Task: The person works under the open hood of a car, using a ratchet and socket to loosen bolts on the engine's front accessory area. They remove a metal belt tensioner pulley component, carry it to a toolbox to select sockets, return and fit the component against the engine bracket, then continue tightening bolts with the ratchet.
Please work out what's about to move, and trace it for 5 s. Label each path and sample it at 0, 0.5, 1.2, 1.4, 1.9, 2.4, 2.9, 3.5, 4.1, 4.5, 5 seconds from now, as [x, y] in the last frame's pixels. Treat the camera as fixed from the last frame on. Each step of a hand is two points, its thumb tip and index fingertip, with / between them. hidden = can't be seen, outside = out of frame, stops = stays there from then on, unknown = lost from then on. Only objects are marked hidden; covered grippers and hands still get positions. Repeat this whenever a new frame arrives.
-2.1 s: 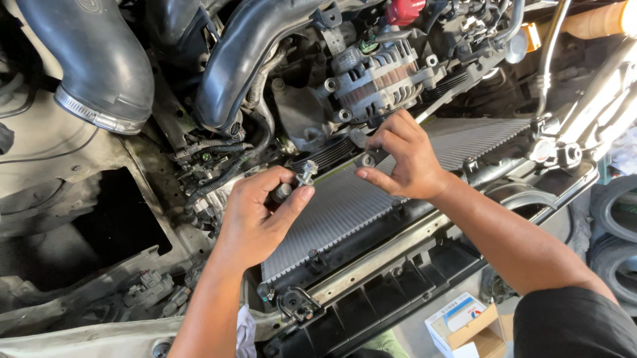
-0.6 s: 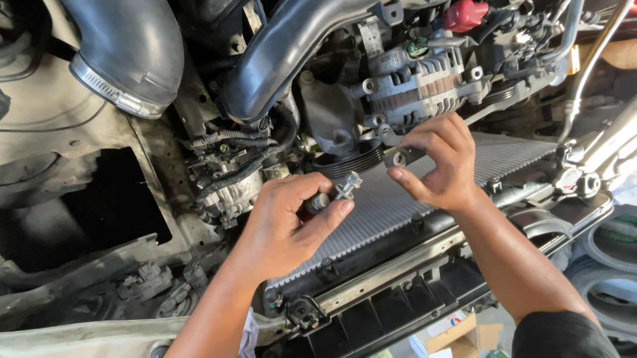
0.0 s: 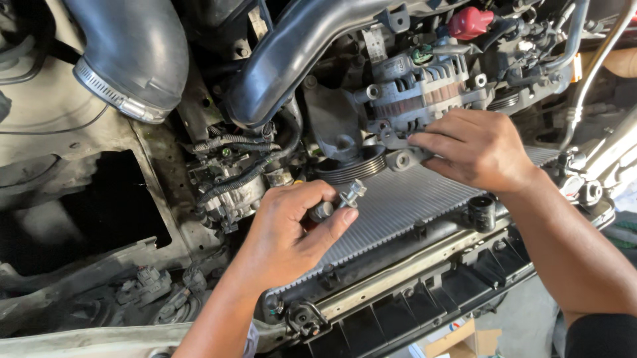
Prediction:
silver hex bolt: [352, 194] [345, 191] [339, 192] [337, 195] [421, 296] outside outside outside outside outside outside
long steel bolt: [322, 211] [306, 209] [293, 210] [291, 213] [367, 291] outside outside outside outside [432, 311] [454, 306]
left hand: [356, 211]/[341, 209] [350, 209]/[333, 206] [342, 210]/[325, 208] [341, 213]/[323, 211] [427, 319]/[411, 310] outside outside outside outside [497, 349]/[497, 339] outside/[503, 349]
right hand: [421, 158]/[412, 136] [420, 154]/[412, 133] [416, 160]/[426, 134] [442, 181]/[452, 164] [421, 306]/[409, 286] outside outside outside outside outside outside

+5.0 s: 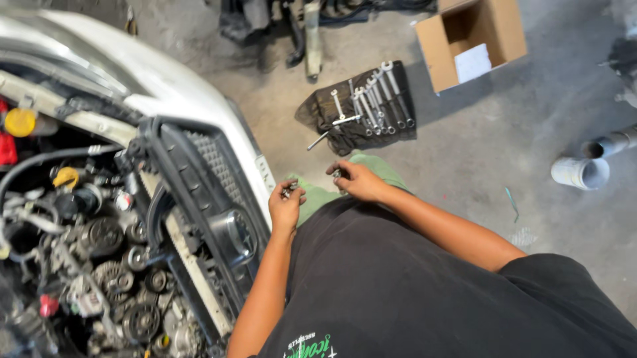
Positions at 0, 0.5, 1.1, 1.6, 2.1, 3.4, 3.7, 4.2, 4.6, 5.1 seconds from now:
silver hex bolt: [337, 174] [414, 120] hidden hidden hidden hidden hidden hidden hidden hidden
long steel bolt: [289, 190] [323, 182] [348, 174] [366, 169] [348, 78] [341, 102] [341, 102] hidden hidden hidden
open cardboard box: [471, 38] [471, 38] [466, 79] [367, 64] [355, 64] stops
left hand: [299, 189]/[296, 182] [348, 167]/[343, 165] [404, 158]/[402, 158] [381, 141]/[378, 137] [357, 54]/[353, 54] [347, 103]/[349, 105] [314, 131]/[315, 129] [235, 148]/[239, 148] [230, 118]/[235, 118] [211, 42]/[216, 43]
right hand: [335, 182]/[329, 174] [399, 119]/[406, 122] [428, 67]/[435, 61] [383, 78]/[386, 78] [351, 66]/[345, 69] [401, 67]/[393, 79] [402, 103]/[410, 108] [288, 79]/[288, 79] [262, 33]/[265, 24] outside

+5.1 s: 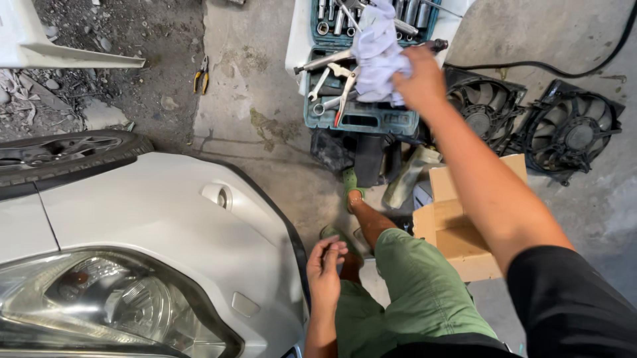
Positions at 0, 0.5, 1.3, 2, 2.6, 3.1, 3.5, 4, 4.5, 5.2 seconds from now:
pale lavender rag: [376, 52] [381, 28] [428, 22] [433, 20] stops
chrome ratchet wrench: hidden [385, 16] [385, 16] [416, 12] [383, 151] [339, 186] [346, 217] [353, 212] [356, 218] [343, 226]
left hand: [334, 244]/[338, 237] [329, 231]/[334, 226] [329, 233]/[334, 227] [326, 217]/[330, 211] [368, 145]/[361, 125] [328, 165]/[327, 149] [339, 196]/[345, 183] [346, 193]/[350, 183] [349, 196]/[355, 186] [333, 203]/[336, 188]
right hand: [393, 71]/[401, 46] [434, 5]/outside [423, 39]/[434, 19] [428, 34]/[431, 28] [391, 184]/[392, 172] [395, 90]/[396, 86] [426, 27]/[426, 25] [420, 41]/[427, 37] [397, 41]/[405, 37] [443, 129]/[456, 118]

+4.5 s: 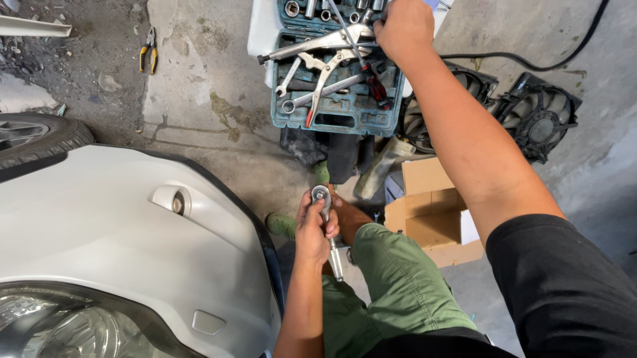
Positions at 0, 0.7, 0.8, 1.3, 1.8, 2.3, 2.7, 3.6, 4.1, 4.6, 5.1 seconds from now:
chrome ratchet wrench: [327, 229] [313, 242] [314, 245] [295, 279] outside outside outside outside outside outside outside
chrome socket with black bit: hidden [420, 132] [420, 147] [419, 192] [325, 284] outside outside outside outside stops
left hand: [320, 200]/[327, 188] [302, 212]/[305, 193] [304, 215]/[307, 196] [286, 242]/[289, 225] [286, 319]/[285, 306] outside outside outside outside outside outside
right hand: [374, 22]/[384, 17] [430, 143]/[445, 130] [432, 158]/[451, 147] [436, 204]/[451, 193] [330, 280]/[327, 274] outside outside outside outside stops

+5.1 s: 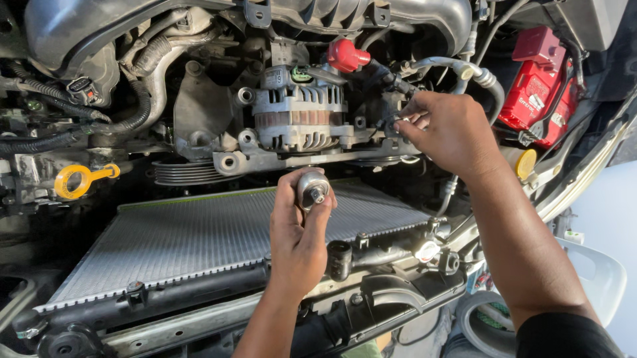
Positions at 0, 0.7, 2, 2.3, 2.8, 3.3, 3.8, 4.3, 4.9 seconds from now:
long metal bracket with pulleys: [318, 158] [318, 158] [318, 158] [318, 158] [318, 158] [318, 158] [318, 158] [313, 142] [311, 143]
chrome ratchet wrench: [314, 195] [314, 194] [320, 190] [324, 190] [342, 199] [341, 196] [267, 174] [201, 178] [192, 174]
chrome socket with black bit: [401, 121] [431, 126] [473, 143] [459, 140] [430, 134] [430, 132] [431, 130] [431, 128] hidden
left hand: [326, 199]/[323, 181] [327, 197]/[324, 181] [333, 195]/[328, 178] [339, 193]/[332, 177] [354, 204]/[341, 188] [353, 201]/[338, 187] [297, 167]/[276, 158] [229, 153]/[191, 131] [220, 148]/[210, 150]
right hand: [397, 124]/[409, 115] [431, 128]/[441, 119] [452, 123]/[457, 127] [420, 131]/[432, 135] [427, 144]/[431, 128] [420, 135]/[434, 130] [414, 123]/[431, 127] [428, 128]/[435, 121] [418, 133]/[433, 128]

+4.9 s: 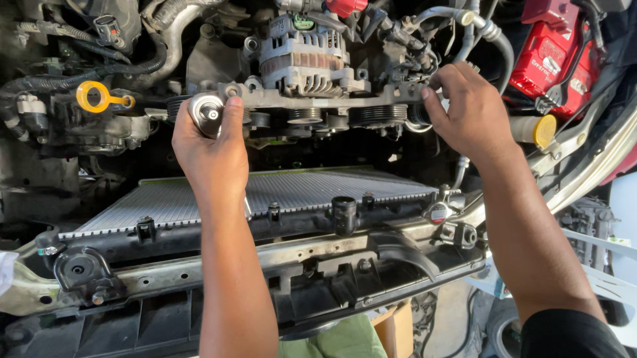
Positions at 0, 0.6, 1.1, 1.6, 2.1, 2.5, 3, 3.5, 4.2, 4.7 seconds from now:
long metal bracket with pulleys: [320, 101] [320, 101] [320, 101] [319, 104] [320, 104] [319, 103] [322, 102] [321, 100] [323, 118] [322, 120]
chrome ratchet wrench: [210, 121] [207, 122] [207, 126] [203, 129] [204, 130] [205, 129] [202, 130] [207, 135] [203, 153] [202, 152]
left hand: [236, 97]/[227, 101] [233, 99]/[224, 100] [234, 103]/[219, 95] [232, 109]/[221, 102] [232, 108]/[219, 100] [234, 108]/[219, 100] [234, 112]/[215, 96] [234, 113]/[216, 99] [232, 131]/[210, 118] [231, 129]/[209, 115]
right hand: [424, 91]/[439, 85] [424, 84]/[432, 84] [424, 93]/[433, 90] [424, 98]/[437, 84] [427, 96]/[438, 86] [421, 88]/[436, 87] [424, 92]/[435, 93] [427, 98]/[438, 93] [407, 54]/[412, 32] [403, 61]/[409, 39]

